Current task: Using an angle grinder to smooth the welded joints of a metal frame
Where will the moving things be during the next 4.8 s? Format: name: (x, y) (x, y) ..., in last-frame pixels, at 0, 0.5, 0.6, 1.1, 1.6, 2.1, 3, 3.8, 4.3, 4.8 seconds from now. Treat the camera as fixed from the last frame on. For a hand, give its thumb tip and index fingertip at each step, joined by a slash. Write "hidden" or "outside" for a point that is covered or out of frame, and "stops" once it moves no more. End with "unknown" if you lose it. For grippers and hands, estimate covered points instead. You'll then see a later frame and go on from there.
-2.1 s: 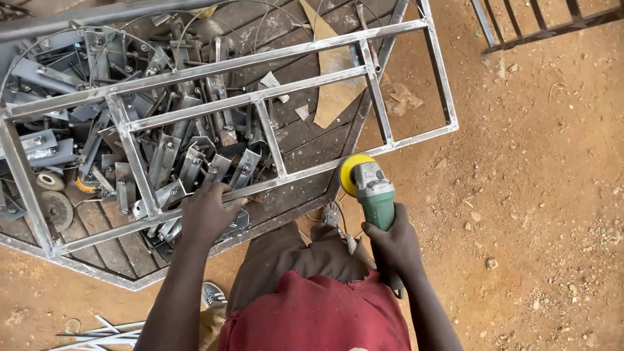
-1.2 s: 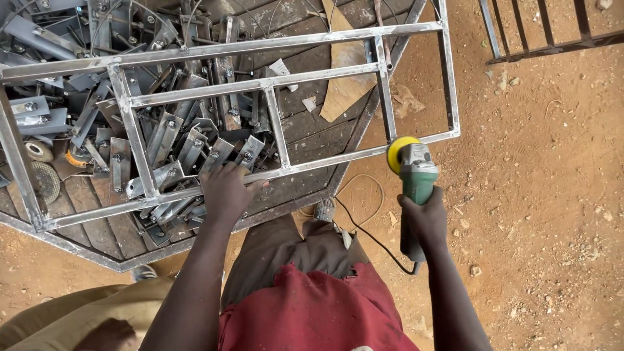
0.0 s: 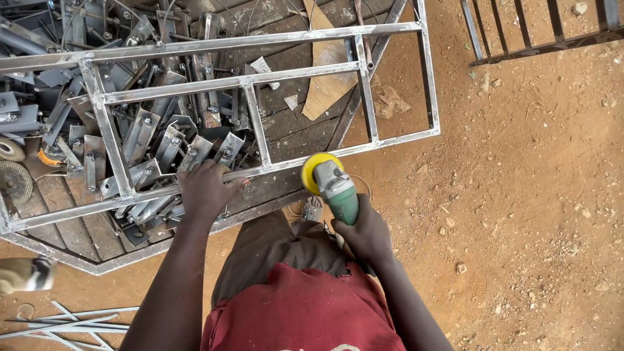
green angle grinder with yellow disc: (341, 201) (434, 172) (450, 167) (460, 164) (367, 198) (397, 139) (271, 103) (294, 101) (133, 112) (288, 104)
welded metal frame with round top rail: (210, 86) (225, 84) (226, 83) (228, 82) (227, 81) (218, 83) (203, 83) (194, 78) (148, 90) (170, 81)
left hand: (246, 178)/(228, 175) (247, 179)/(230, 175) (247, 179)/(230, 176) (248, 177)/(230, 174) (245, 179)/(228, 176) (246, 177)/(229, 175) (244, 178)/(226, 173) (237, 176)/(225, 172) (121, 194)/(108, 186) (139, 182)/(116, 182)
right hand: (333, 224)/(353, 207) (412, 182)/(435, 180) (427, 172)/(451, 174) (437, 168)/(461, 172) (358, 218)/(377, 201) (378, 151)/(402, 146) (266, 127)/(287, 108) (276, 120)/(307, 107) (133, 141)/(155, 106) (276, 120)/(300, 109)

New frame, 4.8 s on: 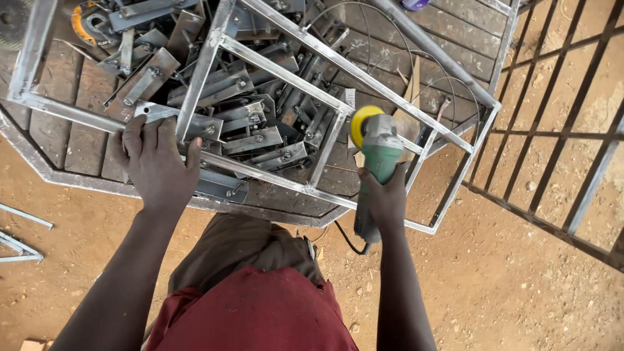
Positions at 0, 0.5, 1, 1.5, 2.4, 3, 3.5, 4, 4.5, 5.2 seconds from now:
green angle grinder with yellow disc: (378, 164) (434, 248) (393, 303) (381, 330) (388, 310) (386, 340) (377, 316) (215, 334) (273, 339) (182, 348)
welded metal frame with round top rail: (293, 73) (300, 75) (300, 82) (331, 109) (323, 225) (324, 267) (167, 274) (49, 309) outside (86, 349)
left hand: (196, 139)/(173, 125) (217, 107)/(201, 73) (356, 8)/outside (381, 40)/outside (152, 290)/(166, 267) (234, 314)/(219, 257) outside outside outside outside/(10, 322)
right hand: (363, 171)/(382, 172) (432, 241)/(432, 246) (391, 302)/(373, 299) (386, 326)/(366, 320) (394, 307)/(377, 299) outside/(378, 343) (355, 326)/(377, 316) outside outside/(286, 349) outside

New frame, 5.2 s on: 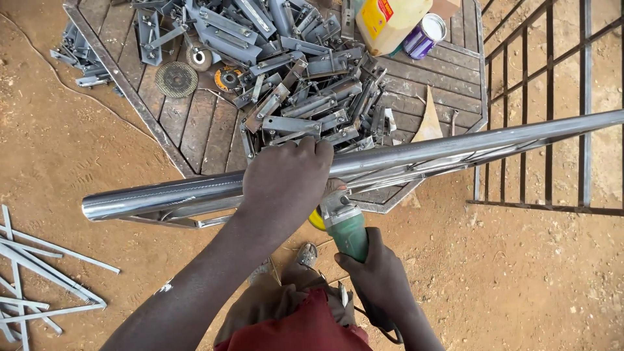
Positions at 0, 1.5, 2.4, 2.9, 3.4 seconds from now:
green angle grinder with yellow disc: (349, 238) (439, 266) (416, 308) (421, 328) (425, 345)
welded metal frame with round top rail: (346, 175) (349, 170) (385, 231) (382, 239) (374, 223)
left hand: (345, 192)/(314, 159) (280, 188)/(265, 164) (316, 314)/(321, 290) (326, 308)/(350, 310) (299, 293)/(304, 256)
right hand: (339, 256)/(364, 247) (433, 263)/(430, 268) (415, 305)/(403, 313) unknown

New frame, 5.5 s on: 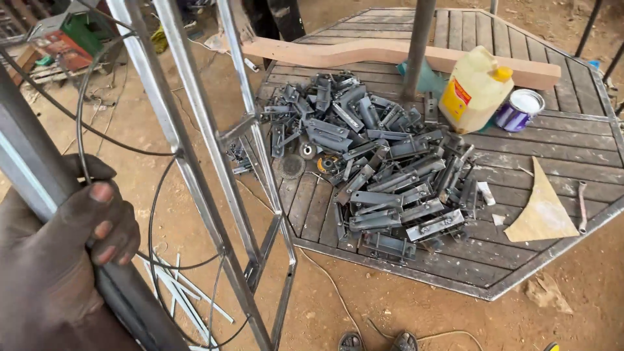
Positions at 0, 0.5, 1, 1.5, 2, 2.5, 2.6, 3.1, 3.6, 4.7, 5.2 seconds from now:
green angle grinder with yellow disc: hidden hidden outside outside outside (609, 316) (605, 306) (618, 306) (565, 289) outside outside
welded metal frame with round top rail: (180, 175) (157, 175) (373, 179) (516, 211) (553, 204) (553, 196) (508, 189) (438, 174) (407, 181) (514, 121) (564, 211)
left hand: (105, 178)/(105, 179) (46, 50)/(61, 65) (234, 152)/(242, 129) (437, 169)/(444, 179) (473, 171)/(494, 172) (535, 237)/(515, 170) (511, 258)/(494, 242) (434, 195)/(414, 169) (405, 208)/(393, 179) (456, 129)/(410, 136) (507, 158)/(465, 180)

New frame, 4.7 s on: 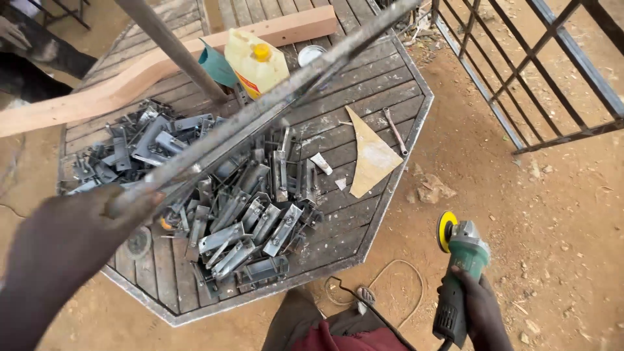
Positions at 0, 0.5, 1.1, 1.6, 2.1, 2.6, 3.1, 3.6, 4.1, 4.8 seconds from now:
green angle grinder with yellow disc: (462, 268) (470, 292) (446, 261) (448, 200) (459, 164) (454, 188) (404, 194) (385, 209) (388, 214) (369, 259)
welded metal frame with round top rail: (234, 141) (300, 226) (316, 219) (330, 226) (350, 205) (341, 208) (318, 209) (318, 215) (332, 217) (293, 248)
left hand: (159, 199)/(122, 229) (188, 232)/(165, 278) (307, 247)/(274, 251) (363, 243)/(338, 226) (363, 229)/(338, 220) (356, 224)/(332, 214) (333, 203)/(319, 205) (331, 204)/(319, 204) (322, 215)/(322, 197) (278, 275)/(272, 245)
right hand: (455, 269)/(455, 271) (461, 294)/(464, 295) (437, 279)/(445, 265) (442, 218)/(451, 212) (448, 177)/(458, 168) (446, 206)/(468, 196) (400, 221)/(426, 200) (384, 236)/(404, 211) (389, 244)/(409, 219) (366, 286)/(378, 260)

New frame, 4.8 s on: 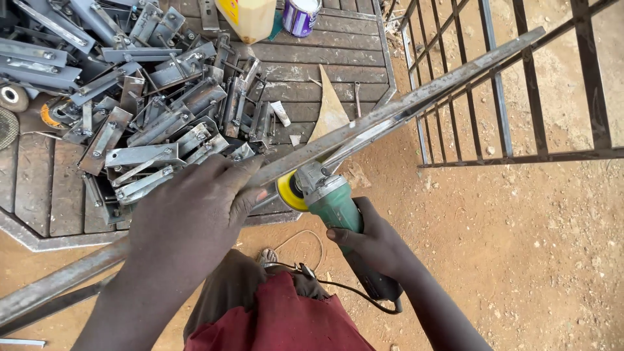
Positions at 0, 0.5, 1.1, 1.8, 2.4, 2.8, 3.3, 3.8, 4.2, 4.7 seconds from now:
green angle grinder with yellow disc: (336, 210) (328, 216) (301, 233) (216, 269) (187, 323) (175, 322) (151, 333) (125, 338) outside (171, 318)
welded metal frame with round top rail: (283, 174) (218, 201) (185, 220) (179, 241) (158, 282) (174, 283) (145, 281) (140, 294) (152, 289) (162, 290)
left hand: (260, 197)/(257, 166) (89, 283)/(64, 255) (103, 285)/(64, 278) (102, 286)/(58, 284) (43, 318)/(49, 282) (64, 340)/(52, 313) (50, 324)/(61, 281) (39, 329)/(48, 290) (52, 327)/(50, 291) (54, 334)/(52, 298)
right hand: (329, 232)/(342, 213) (318, 237)/(337, 220) (287, 256)/(322, 247) (204, 301)/(239, 276) outside/(204, 311) (144, 341)/(185, 305) outside/(168, 316) outside/(145, 317) outside/(148, 340) (149, 348)/(190, 308)

